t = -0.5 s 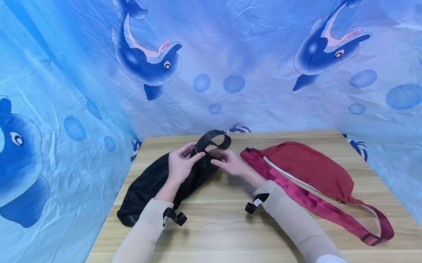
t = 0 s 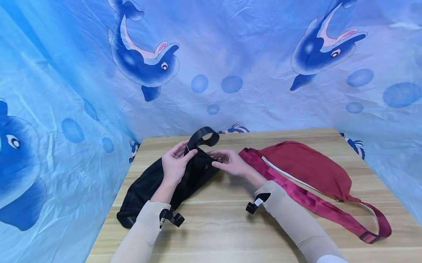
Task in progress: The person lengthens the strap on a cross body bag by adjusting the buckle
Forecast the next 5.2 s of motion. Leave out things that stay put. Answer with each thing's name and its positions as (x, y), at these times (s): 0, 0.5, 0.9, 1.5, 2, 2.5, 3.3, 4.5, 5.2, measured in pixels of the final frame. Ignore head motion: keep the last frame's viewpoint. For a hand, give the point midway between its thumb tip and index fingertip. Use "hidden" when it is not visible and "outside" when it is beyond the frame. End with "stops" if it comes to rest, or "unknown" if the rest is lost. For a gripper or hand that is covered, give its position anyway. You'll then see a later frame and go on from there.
black crossbody bag: (167, 181) (169, 182) (170, 182) (171, 181) (173, 181) (177, 181) stops
left hand: (189, 145) (189, 144) (187, 143) (187, 142) (189, 143) (192, 142) (192, 140) (201, 149) (202, 151)

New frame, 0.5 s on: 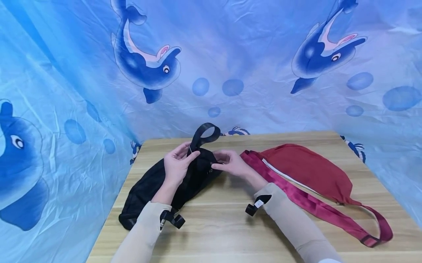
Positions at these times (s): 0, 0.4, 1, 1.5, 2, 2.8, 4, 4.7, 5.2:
black crossbody bag: (170, 183) (171, 183) (172, 183) (173, 183) (177, 182) (181, 181) (181, 183) (180, 184) (178, 185)
left hand: (190, 146) (188, 145) (188, 144) (190, 145) (193, 144) (193, 142) (201, 151) (202, 153) (202, 155)
right hand: (207, 161) (207, 160) (208, 157) (209, 158) (211, 159) (201, 156) (203, 158) (205, 153) (203, 153)

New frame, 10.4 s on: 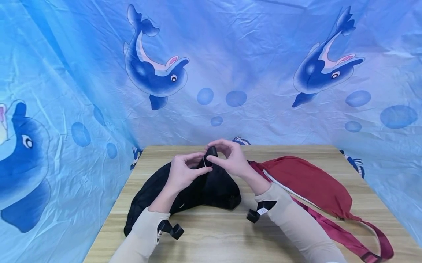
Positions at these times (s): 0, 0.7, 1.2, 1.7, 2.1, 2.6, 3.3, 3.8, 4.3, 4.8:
left hand: (205, 162) (205, 162) (200, 157) (199, 157) (197, 156) (198, 156) (200, 160) stops
right hand: (204, 152) (204, 150) (203, 167) (203, 174) (204, 175) (202, 172) (205, 165) (203, 161) (200, 157) (200, 153)

